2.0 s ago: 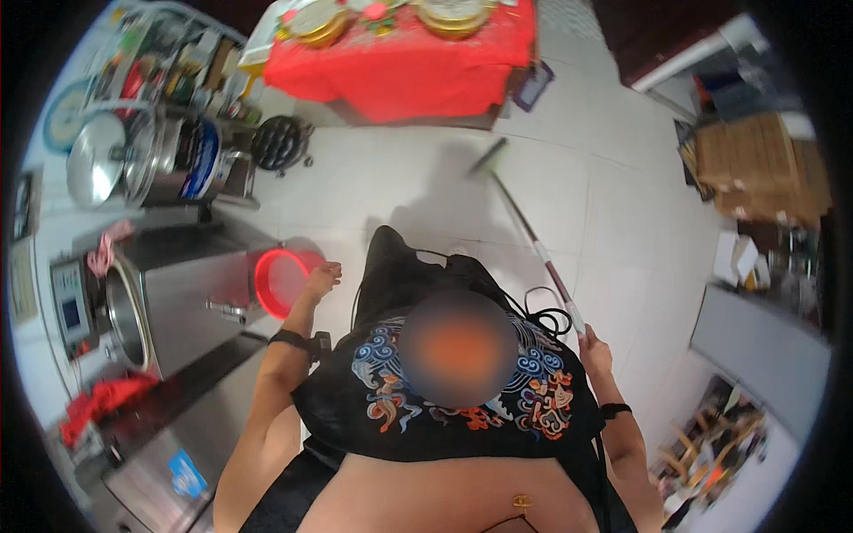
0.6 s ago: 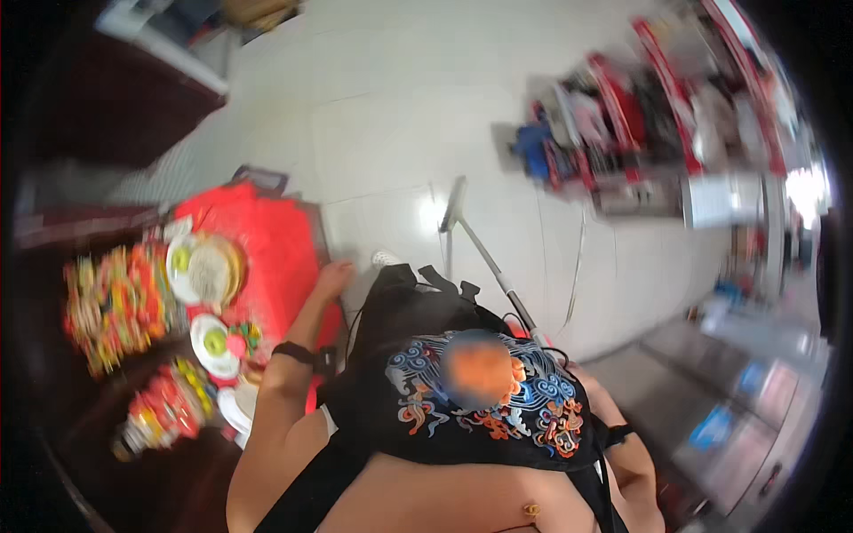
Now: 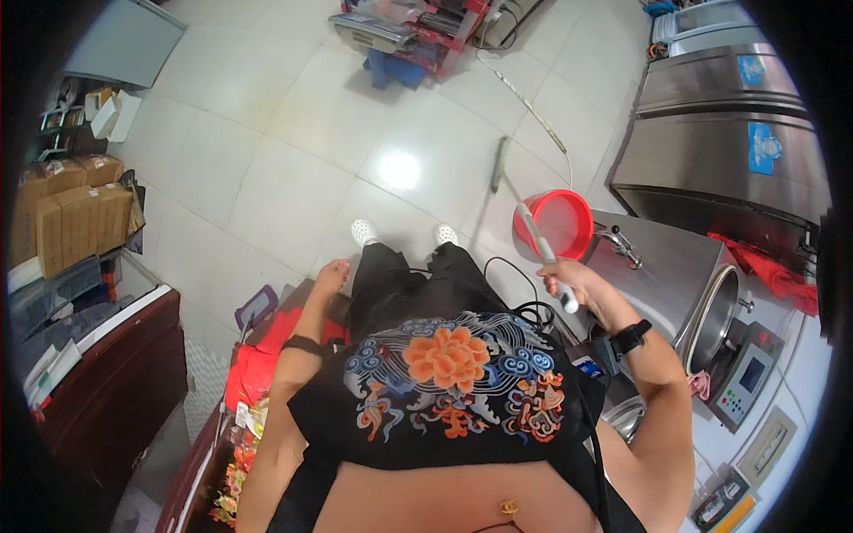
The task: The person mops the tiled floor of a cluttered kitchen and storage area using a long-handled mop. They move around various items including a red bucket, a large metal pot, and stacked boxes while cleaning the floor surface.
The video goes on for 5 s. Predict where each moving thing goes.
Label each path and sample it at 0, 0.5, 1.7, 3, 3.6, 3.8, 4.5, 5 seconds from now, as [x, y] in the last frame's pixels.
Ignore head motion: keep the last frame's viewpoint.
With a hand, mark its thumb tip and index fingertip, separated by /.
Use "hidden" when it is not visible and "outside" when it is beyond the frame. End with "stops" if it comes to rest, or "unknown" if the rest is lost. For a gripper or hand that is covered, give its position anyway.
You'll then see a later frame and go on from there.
long-handled mop with green head: [522, 212] [365, 172] [508, 162] [536, 168] [532, 119] [533, 130] [481, 144] [388, 153]
left hand: [345, 264]/[347, 262] [286, 267]/[291, 270] [339, 248]/[339, 250] [343, 270]/[347, 273] [349, 273]/[349, 272] [354, 266]/[354, 267] [307, 236]/[310, 233] [264, 241]/[269, 242]
right hand: [540, 271]/[547, 277] [414, 223]/[416, 223] [501, 224]/[511, 214] [561, 252]/[559, 227] [558, 184]/[558, 164] [569, 207]/[569, 184] [502, 224]/[511, 192] [449, 263]/[457, 231]

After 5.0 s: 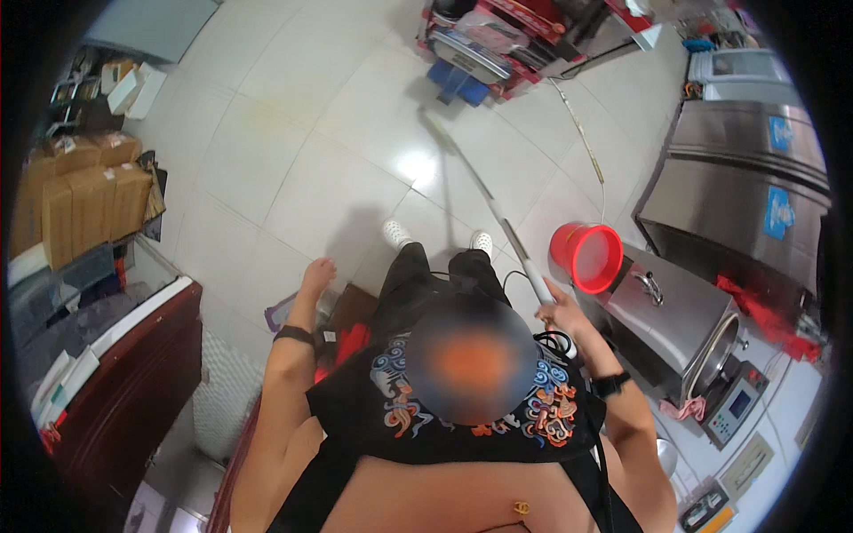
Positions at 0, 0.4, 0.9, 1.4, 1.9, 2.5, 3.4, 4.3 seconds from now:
long-handled mop with green head: [489, 200] [458, 196] [408, 192] [422, 128] [359, 33] [292, 122] [336, 115] [276, 143]
left hand: [332, 263]/[335, 263] [335, 260]/[338, 258] [313, 297]/[319, 299] [304, 281]/[307, 281] [325, 269]/[330, 268] [373, 295]/[376, 291] [378, 278]/[380, 275] [317, 234]/[322, 234]
right hand: [543, 312]/[545, 280] [545, 310]/[546, 312] [453, 224]/[460, 227] [460, 155]/[463, 157] [381, 39]/[388, 39] [403, 66]/[404, 74] [410, 31]/[392, 30] [337, 69]/[326, 71]

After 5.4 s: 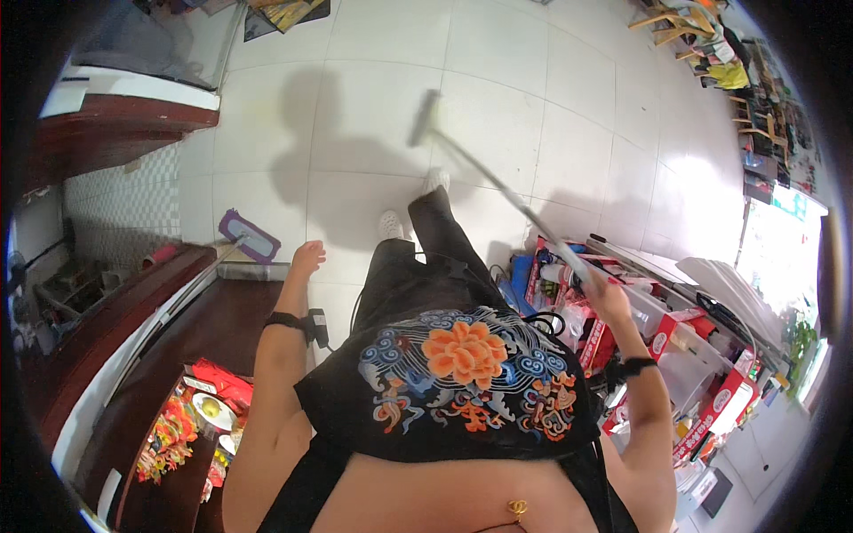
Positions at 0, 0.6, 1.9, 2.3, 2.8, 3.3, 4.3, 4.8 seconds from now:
long-handled mop with green head: [509, 195] [403, 145] [354, 17] [490, 62] [597, 106] outside [622, 73] [619, 37]
left hand: [321, 243]/[321, 243] [300, 230]/[302, 227] [309, 82]/[310, 84] [303, 77]/[304, 83] [336, 47]/[337, 53] [333, 33]/[333, 42] outside outside
right hand: [586, 285]/[590, 267] [499, 181]/[497, 170] [424, 43]/[419, 38] [571, 128]/[571, 126] [642, 175]/[644, 175] outside [657, 137]/[658, 143] [658, 86]/[659, 95]

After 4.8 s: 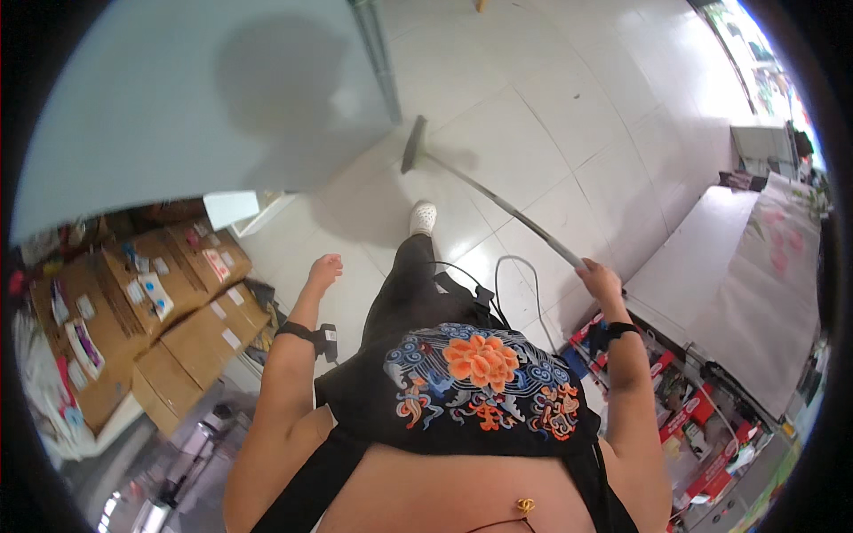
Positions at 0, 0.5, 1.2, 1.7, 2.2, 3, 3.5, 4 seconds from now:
long-handled mop with green head: [504, 204] [602, 219] [622, 259] [549, 349] [541, 351] [662, 196] [590, 264] [665, 171]
left hand: [340, 261]/[342, 259] [364, 178]/[365, 180] [459, 160]/[454, 161] [561, 161]/[553, 161] [585, 147]/[578, 147] [581, 73]/[574, 75] [582, 81]/[575, 83] [594, 83]/[586, 84]
right hand: [582, 272]/[589, 262] [644, 312]/[650, 308] [635, 359]/[648, 348] [461, 415]/[463, 423] [525, 346]/[524, 353] [634, 191]/[626, 195] [571, 245]/[571, 250] [645, 166]/[641, 167]

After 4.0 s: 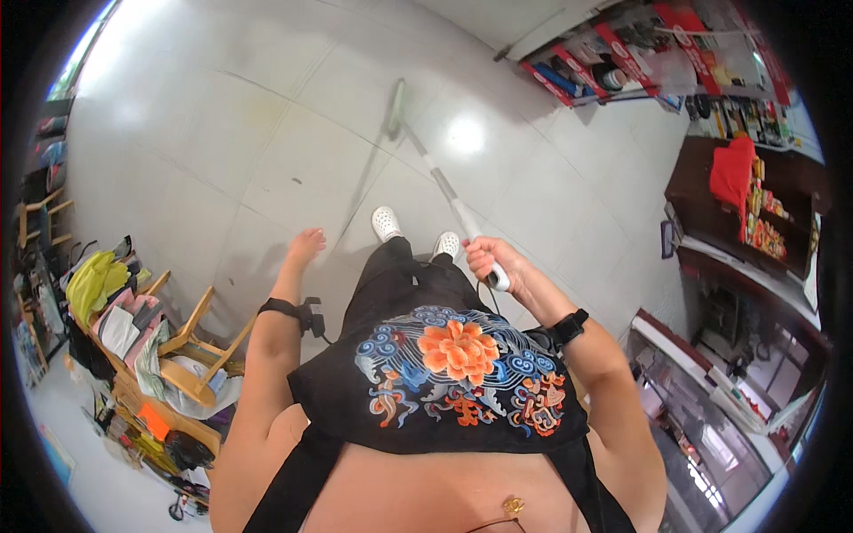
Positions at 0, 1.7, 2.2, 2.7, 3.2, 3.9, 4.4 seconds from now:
long-handled mop with green head: [437, 173] [521, 111] [486, 82] [378, 78] [397, 60] outside outside
left hand: [319, 232]/[321, 233] [297, 229]/[301, 229] [292, 260]/[295, 260] [307, 302]/[311, 301] [282, 279]/[286, 277] [292, 241]/[301, 245] [259, 197]/[267, 202]
right hand: [472, 249]/[470, 246] [525, 181]/[527, 182] [480, 116]/[484, 117] [404, 138]/[407, 139] [391, 98]/[397, 96] [265, 38]/[266, 40] [245, 49]/[255, 47]

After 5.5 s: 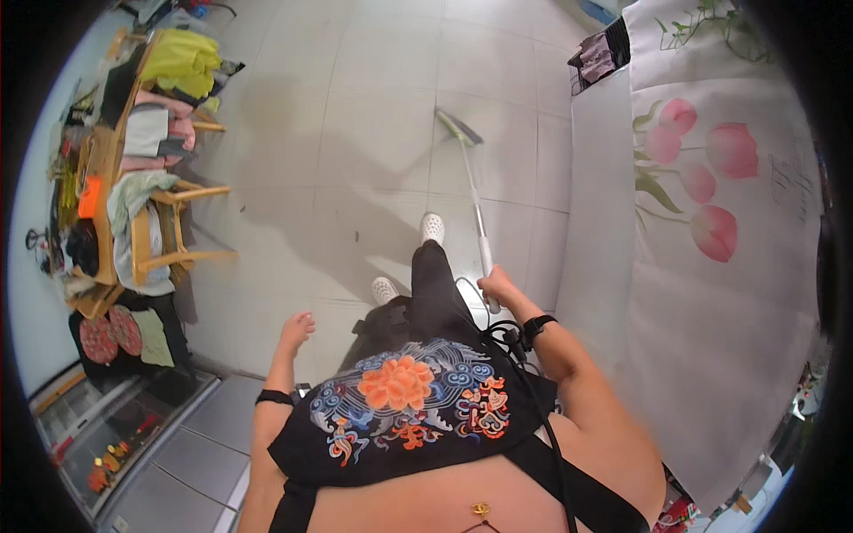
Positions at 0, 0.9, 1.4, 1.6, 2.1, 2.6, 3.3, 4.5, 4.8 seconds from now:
long-handled mop with green head: [476, 204] [477, 322] [446, 148] [487, 109] [557, 133] [508, 96] [479, 310] [419, 130] [376, 307]
left hand: [308, 316]/[310, 313] [299, 340]/[302, 337] [307, 356]/[310, 356] [348, 337]/[348, 333] [426, 331]/[423, 326] [480, 370]/[477, 365] [512, 361]/[508, 358] [477, 313]/[476, 311] [449, 352]/[450, 349]
right hand: [483, 281]/[489, 275] [483, 315]/[489, 320] [445, 168]/[454, 173] [517, 143]/[521, 145] [579, 146]/[578, 148] [546, 125]/[537, 128] [514, 256]/[491, 257] [523, 67]/[506, 58] [421, 236]/[406, 235]

